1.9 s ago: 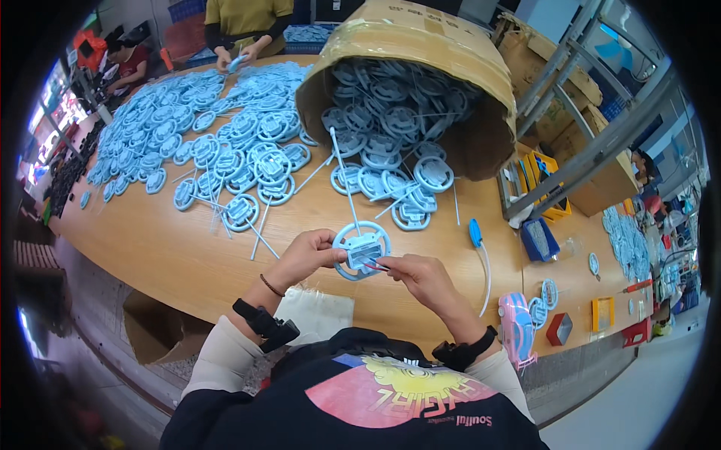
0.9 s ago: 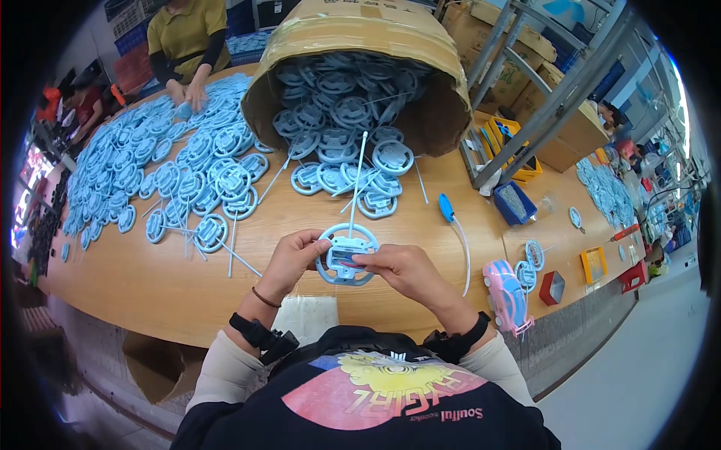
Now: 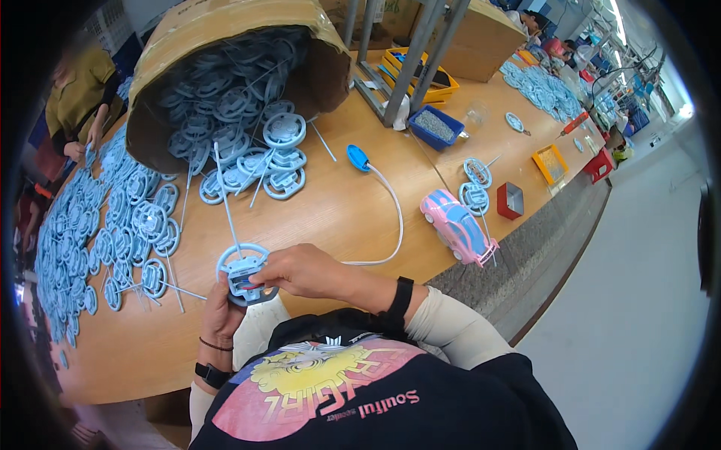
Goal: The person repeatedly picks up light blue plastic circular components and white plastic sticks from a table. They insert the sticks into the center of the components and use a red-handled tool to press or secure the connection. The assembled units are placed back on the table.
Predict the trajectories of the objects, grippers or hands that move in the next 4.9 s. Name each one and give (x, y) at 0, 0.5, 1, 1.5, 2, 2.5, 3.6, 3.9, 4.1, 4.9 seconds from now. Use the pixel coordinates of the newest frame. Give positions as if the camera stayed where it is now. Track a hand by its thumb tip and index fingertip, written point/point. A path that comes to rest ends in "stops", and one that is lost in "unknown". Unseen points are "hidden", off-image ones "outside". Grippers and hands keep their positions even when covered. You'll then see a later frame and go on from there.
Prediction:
white cable with red and blue probe tips: (255, 283) (289, 257) (323, 233) (280, 236) (242, 223) (233, 244) (255, 269) (267, 275) (287, 275) (287, 275)
light blue toy steering wheel with antenna: (248, 274) (153, 223) (150, 223) (150, 223) (150, 223) (150, 223) (150, 223) (150, 223) hidden hidden
light blue toy steering wheel with antenna: (284, 130) (284, 130) (285, 136) (260, 227) (217, 220) (224, 236) (248, 265) (212, 266) (145, 228) (130, 204)
light blue toy steering wheel with antenna: hidden hidden hidden hidden hidden hidden (285, 190) (285, 190) (285, 190) (299, 122)
left hand: (219, 270)/(244, 263) (144, 214)/(154, 202) (284, 159)/(292, 130) (258, 241)/(268, 238) (212, 244)/(216, 219) (206, 238)/(212, 222) (224, 259)/(248, 255) (199, 263)/(207, 261) (122, 233)/(124, 228) (162, 208)/(137, 199)
right hand: (271, 283)/(255, 280) (301, 264)/(286, 254) (333, 241)/(319, 227) (297, 236)/(278, 225) (256, 235)/(246, 215) (257, 245)/(236, 237) (266, 277)/(254, 272) (277, 277)/(272, 274) (308, 189)/(306, 185) (346, 119)/(343, 122)

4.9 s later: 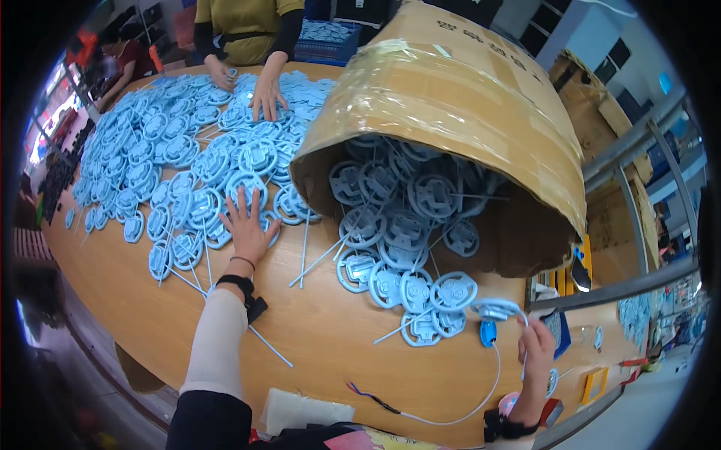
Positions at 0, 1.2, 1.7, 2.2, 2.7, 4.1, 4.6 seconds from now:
white cable with red and blue probe tips: (374, 398) (374, 398) (374, 398) (364, 390) (371, 417) (367, 432) (365, 416)
light blue toy steering wheel with antenna: (496, 308) (342, 350) (349, 403) (307, 370) (332, 392) (347, 395) (290, 355)
left hand: (278, 221)/(257, 190) (234, 190)/(207, 179) (334, 406)/(346, 375) (287, 368)/(293, 360) (310, 387)/(316, 377) (325, 384)/(347, 380) (272, 338)/(283, 334)
right hand: (525, 328)/(519, 322) (390, 404)/(383, 385) (406, 430)/(389, 414) (371, 396)/(376, 386) (383, 412)/(388, 404) (368, 426)/(361, 420) (367, 415)/(357, 404)

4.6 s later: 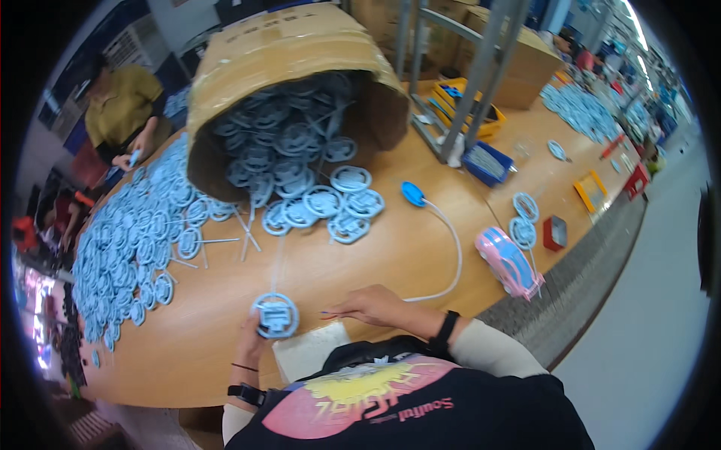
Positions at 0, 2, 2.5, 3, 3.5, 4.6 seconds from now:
white cable with red and blue probe tips: (331, 314) (350, 274) (333, 304) (326, 317) (339, 298) (371, 247)
light blue toy steering wheel with antenna: (350, 179) (340, 265) (327, 296) (319, 314) (165, 242) hidden
left hand: (253, 309)/(261, 303) (316, 257)/(327, 248) (299, 288)/(321, 283) (298, 309)/(314, 303) (166, 257)/(165, 248) (355, 280)/(351, 245)
right hand: (341, 316)/(327, 311) (368, 278)/(351, 270) (348, 306)/(334, 300) (337, 321)/(327, 315) (345, 301)/(346, 297) (378, 255)/(373, 253)

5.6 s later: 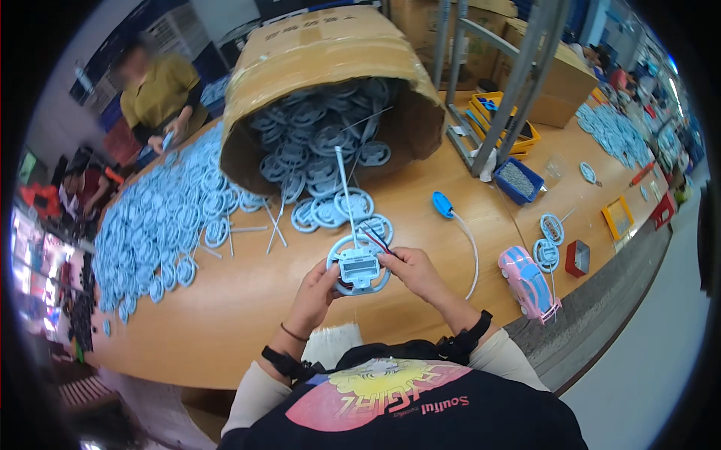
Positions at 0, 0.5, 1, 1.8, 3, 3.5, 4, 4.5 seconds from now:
white cable with red and blue probe tips: (382, 245) (367, 280) (356, 292) (362, 290) (364, 275) (369, 282) (355, 295) (346, 291)
light blue toy steering wheel with antenna: (358, 264) (349, 270) (336, 277) (218, 254) hidden hidden hidden hidden
light blue toy steering wheel with antenna: (354, 204) (354, 204) (354, 204) (354, 204) (324, 262) (351, 274) (343, 289) (335, 284)
left hand: (335, 265)/(344, 256) (325, 275)/(335, 268) (313, 287)/(326, 278) (204, 264)/(212, 253) (306, 261)/(312, 257) (329, 277)/(337, 267) (314, 280)/(336, 274) (311, 282)/(326, 274)
right hand: (381, 257)/(383, 265) (389, 282)/(388, 275) (376, 295)/(376, 289) (378, 295)/(379, 290) (378, 281)/(382, 277) (384, 287)/(388, 281) (370, 298)/(375, 293) (359, 296)/(365, 292)

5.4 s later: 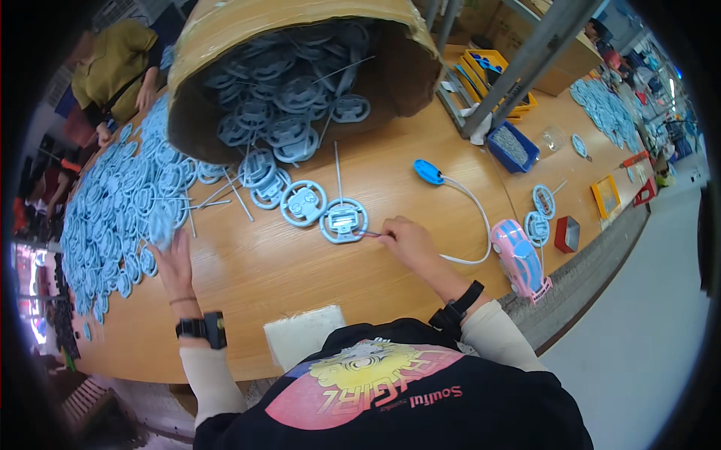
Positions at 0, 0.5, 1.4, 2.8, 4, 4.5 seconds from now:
white cable with red and blue probe tips: (371, 234) (361, 242) (366, 261) (338, 281) (306, 199) (326, 230)
light blue toy steering wheel with antenna: (344, 220) (354, 242) (351, 261) (327, 282) hidden hidden
light blue toy steering wheel with antenna: (303, 204) (303, 204) (303, 204) (303, 204) (296, 213) (304, 229)
left hand: (156, 239)/(167, 225) (326, 228)/(329, 232) (325, 251)/(330, 244) (298, 270)/(313, 264) (306, 236)/(300, 226) (290, 213)/(296, 217)
right hand: (383, 238)/(388, 236) (373, 247)/(379, 243) (378, 264)/(384, 260) (354, 283)/(357, 276) (313, 204)/(314, 201) (336, 234)/(342, 228)

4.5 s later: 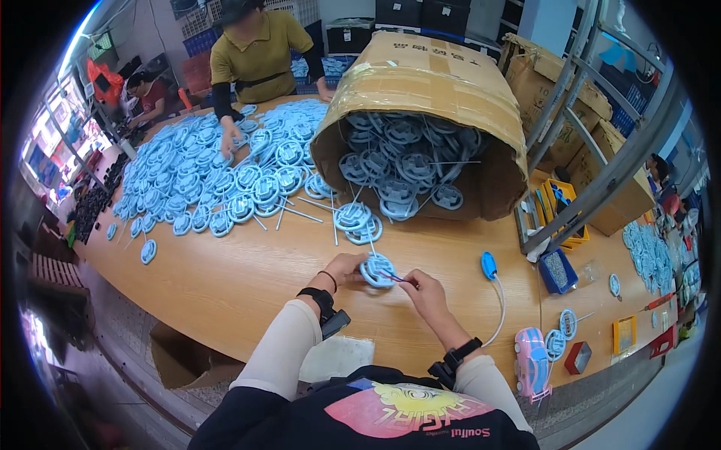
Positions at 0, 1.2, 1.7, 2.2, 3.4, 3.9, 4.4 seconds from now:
white cable with red and blue probe tips: (395, 278) (410, 314) (403, 322) (387, 323) (387, 302) (381, 308) (390, 314)
light blue toy steering wheel with antenna: (377, 270) (398, 304) (395, 307) (381, 310) hidden hidden hidden
light blue toy steering wheel with antenna: (353, 217) (353, 217) (353, 217) (353, 217) (369, 315) (362, 314) (377, 304)
left hand: (368, 254)/(371, 260) (380, 291)/(389, 286) (378, 294)/(386, 292) (365, 296)/(380, 294) (371, 338)/(370, 289) (343, 315)/(352, 310) (354, 298)/(361, 292)
right hand: (402, 285)/(408, 283) (420, 322)/(426, 320) (413, 331)/(420, 330) (397, 332)/(405, 329) (397, 313)/(398, 312) (395, 315)/(401, 314) (404, 315)/(414, 314)

